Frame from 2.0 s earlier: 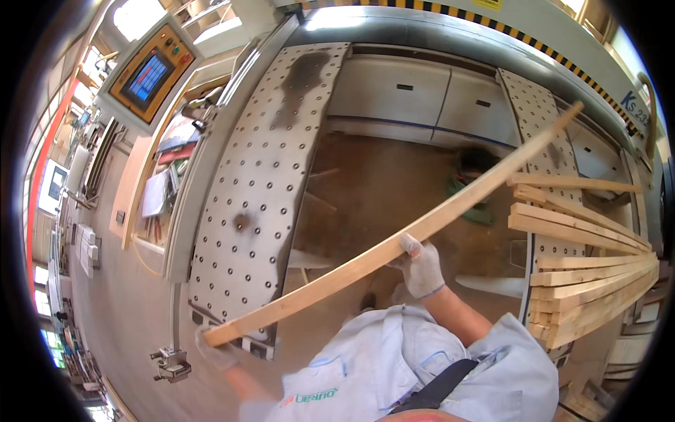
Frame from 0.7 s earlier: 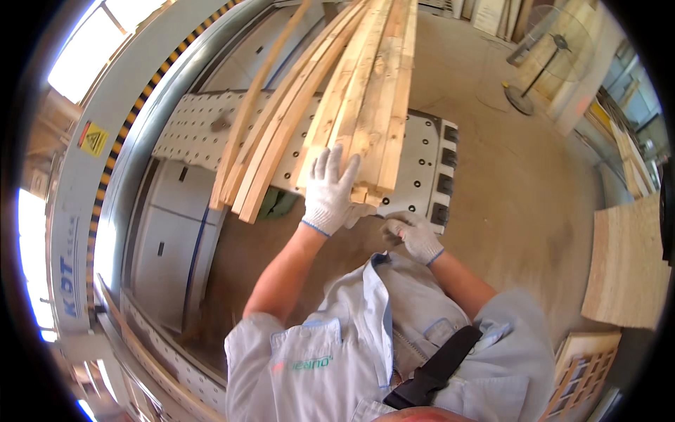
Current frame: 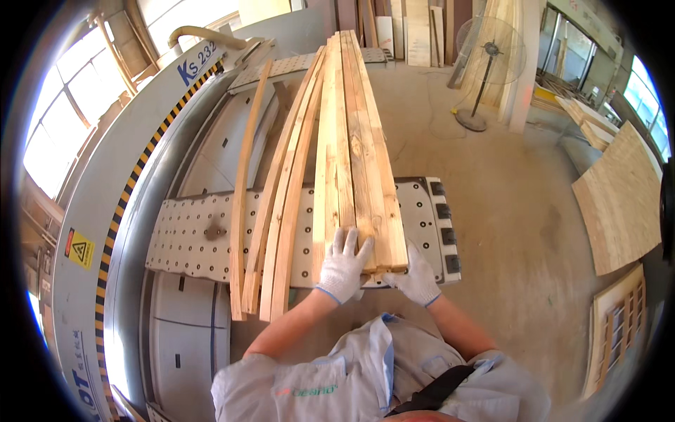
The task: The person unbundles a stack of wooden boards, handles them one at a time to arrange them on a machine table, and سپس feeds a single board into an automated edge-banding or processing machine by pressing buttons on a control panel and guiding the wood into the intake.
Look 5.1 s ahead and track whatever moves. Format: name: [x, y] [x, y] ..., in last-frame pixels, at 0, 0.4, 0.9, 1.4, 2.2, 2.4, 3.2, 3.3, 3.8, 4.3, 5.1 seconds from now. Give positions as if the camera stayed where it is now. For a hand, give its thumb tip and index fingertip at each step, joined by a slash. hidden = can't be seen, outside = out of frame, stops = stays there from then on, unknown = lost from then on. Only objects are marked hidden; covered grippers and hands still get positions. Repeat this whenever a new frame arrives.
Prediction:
pair of knotty wooden boards: [364, 148] [367, 146] [356, 145] [353, 148] [379, 83] [380, 90] [345, 122] [342, 132] [329, 172] [314, 203] outside
pale wooden board: [342, 148] [341, 142] [338, 136] [325, 147] [339, 86] [347, 92] [317, 115] [313, 131] [272, 175] stops
left hand: [366, 272]/[372, 237] [360, 269]/[368, 241] [351, 271]/[330, 235] [353, 259]/[332, 227] [313, 123]/[316, 94] [324, 131]/[323, 101] [286, 172]/[292, 143] [283, 192]/[286, 162] [279, 290]/[264, 273] [329, 308]/[284, 304] outside
right hand: [383, 273]/[399, 236] [374, 265]/[393, 236] [370, 260]/[375, 236] [368, 258]/[365, 234] [386, 134]/[419, 99] [386, 142]/[422, 104] [353, 161]/[364, 137] [344, 179]/[364, 152] [338, 267]/[350, 238] [315, 298]/[304, 307] [371, 276]/[335, 266]

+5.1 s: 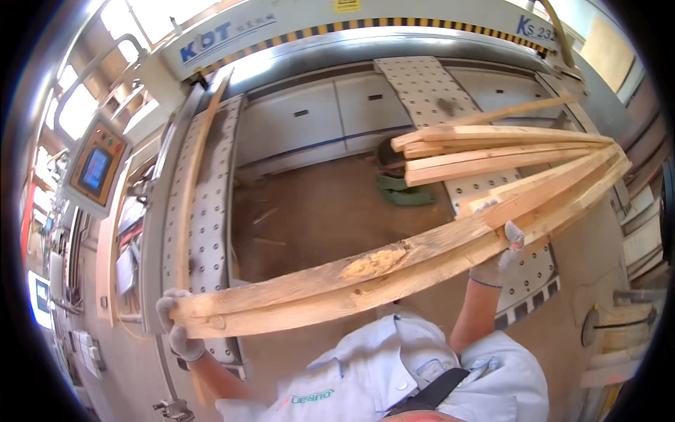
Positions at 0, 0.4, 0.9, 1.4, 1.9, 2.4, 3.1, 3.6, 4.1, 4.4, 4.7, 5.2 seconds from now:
pair of knotty wooden boards: [422, 258] [342, 292] [275, 285] [249, 281] [202, 233] [244, 84] stops
long wooden board: hidden hidden hidden hidden hidden [574, 154] [574, 154] [574, 154] [574, 154] [601, 194] [619, 195] [609, 199]
slim pale wooden board: hidden hidden hidden hidden hidden [560, 216] [569, 204] [577, 237] [564, 238] stops
left hand: [178, 329]/[173, 298] outside/[185, 410] outside outside [214, 381]/[203, 384] [397, 255]/[400, 240] [465, 230]/[486, 218] [456, 210]/[472, 202] [473, 251]/[501, 236] [485, 255]/[510, 243] [502, 252]/[522, 247] [543, 215]/[556, 202]
right hand: [508, 225]/[496, 199] [386, 249]/[373, 220] [270, 297]/[257, 278] [240, 286]/[231, 284] [316, 296]/[323, 297] [428, 278]/[433, 283] [487, 252]/[520, 261] [505, 307]/[528, 303] [480, 262]/[517, 271] [523, 268]/[555, 273] [588, 196]/[624, 214] [564, 206]/[607, 220]

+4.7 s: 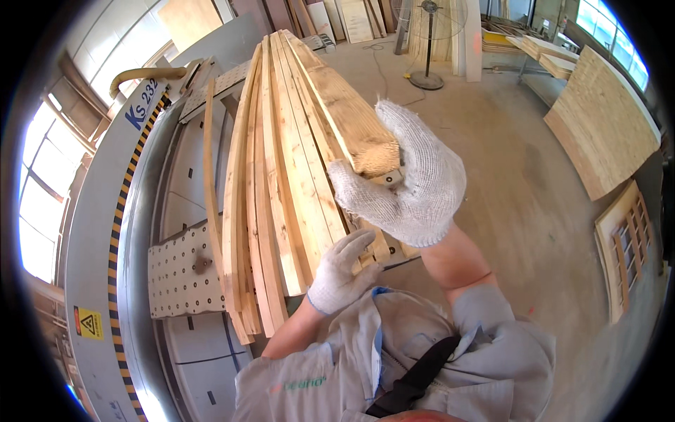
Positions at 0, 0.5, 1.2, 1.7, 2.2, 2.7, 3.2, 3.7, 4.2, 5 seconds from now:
long wooden board: [343, 105] [344, 127] [325, 258] outside outside outside outside outside outside outside
left hand: [375, 264]/[370, 233] [351, 249]/[327, 201] [365, 386]/[335, 376] outside outside [540, 406]/[554, 393] outside outside outside outside
right hand: [335, 174]/[378, 110] [343, 216]/[372, 135] [336, 174]/[321, 197] [333, 384]/[331, 383] outside outside outside outside outside outside

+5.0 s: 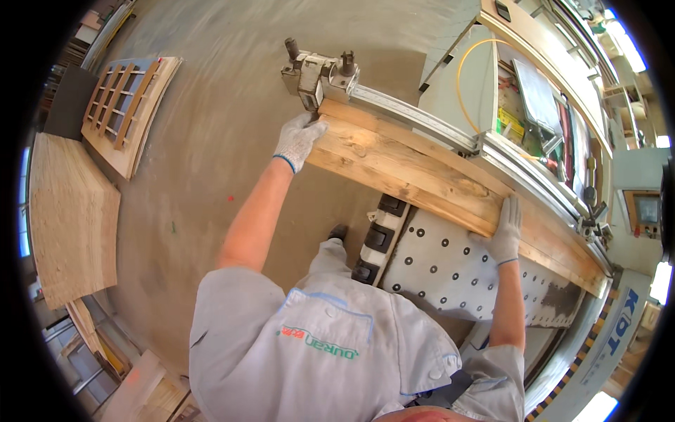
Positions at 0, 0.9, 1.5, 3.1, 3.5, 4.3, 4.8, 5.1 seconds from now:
long wooden board: [464, 166] [464, 166] [465, 167] [468, 169] [466, 168] [468, 172] [484, 148] [484, 148]
pair of knotty wooden boards: [454, 189] [454, 188] [455, 189] [458, 191] [456, 190] [458, 194] [473, 166] [473, 166]
long wooden board: [443, 210] [446, 208] [447, 209] [449, 211] [447, 210] [447, 213] [485, 216] [506, 218]
left hand: [324, 121]/[324, 114] [319, 120]/[314, 112] [315, 120]/[315, 112] [317, 146]/[313, 140] [311, 146]/[308, 137] [304, 147]/[302, 138] [281, 126]/[278, 120] [271, 119]/[270, 111]
right hand: [474, 232]/[507, 194] [473, 231]/[506, 192] [474, 232]/[504, 192] [474, 232]/[505, 192] [473, 232]/[504, 192] [470, 229]/[502, 194] [505, 245]/[538, 242] [523, 251]/[544, 261]

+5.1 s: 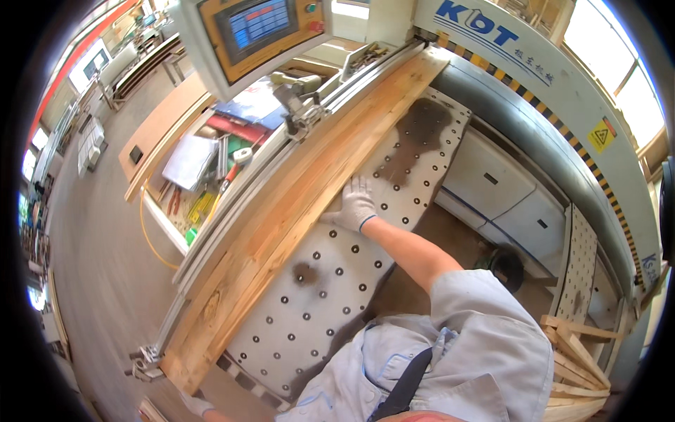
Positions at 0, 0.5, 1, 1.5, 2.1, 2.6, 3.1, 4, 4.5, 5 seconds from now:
long wooden board: [306, 208] [302, 216] [298, 224] stops
left hand: [178, 386]/[177, 381] [177, 376]/[177, 383] [307, 223]/[276, 205] [303, 238]/[273, 218] [334, 137]/[310, 110] [292, 37]/[261, 33] [326, 37]/[311, 28] [319, 35]/[302, 15] [335, 42]/[320, 22] [332, 173]/[295, 166]

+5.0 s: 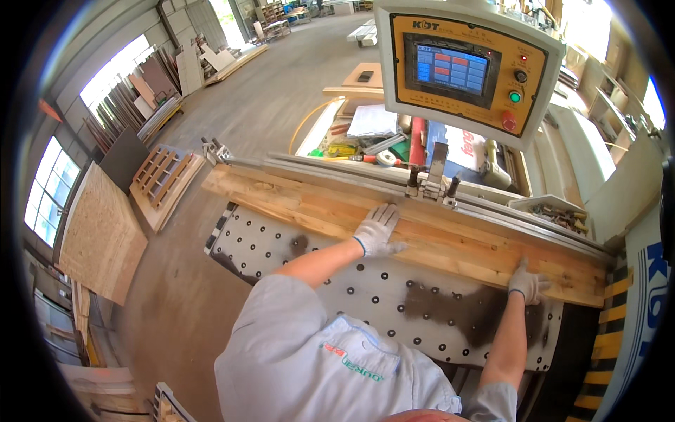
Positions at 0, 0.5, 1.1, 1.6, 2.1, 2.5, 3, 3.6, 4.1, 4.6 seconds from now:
left hand: [405, 245]/[399, 210] [408, 241]/[399, 208] [365, 231]/[356, 205] [273, 187]/[264, 173] stops
right hand: [526, 256]/[549, 276] [530, 257]/[551, 276] [451, 220]/[481, 220] [408, 216]/[445, 213] stops

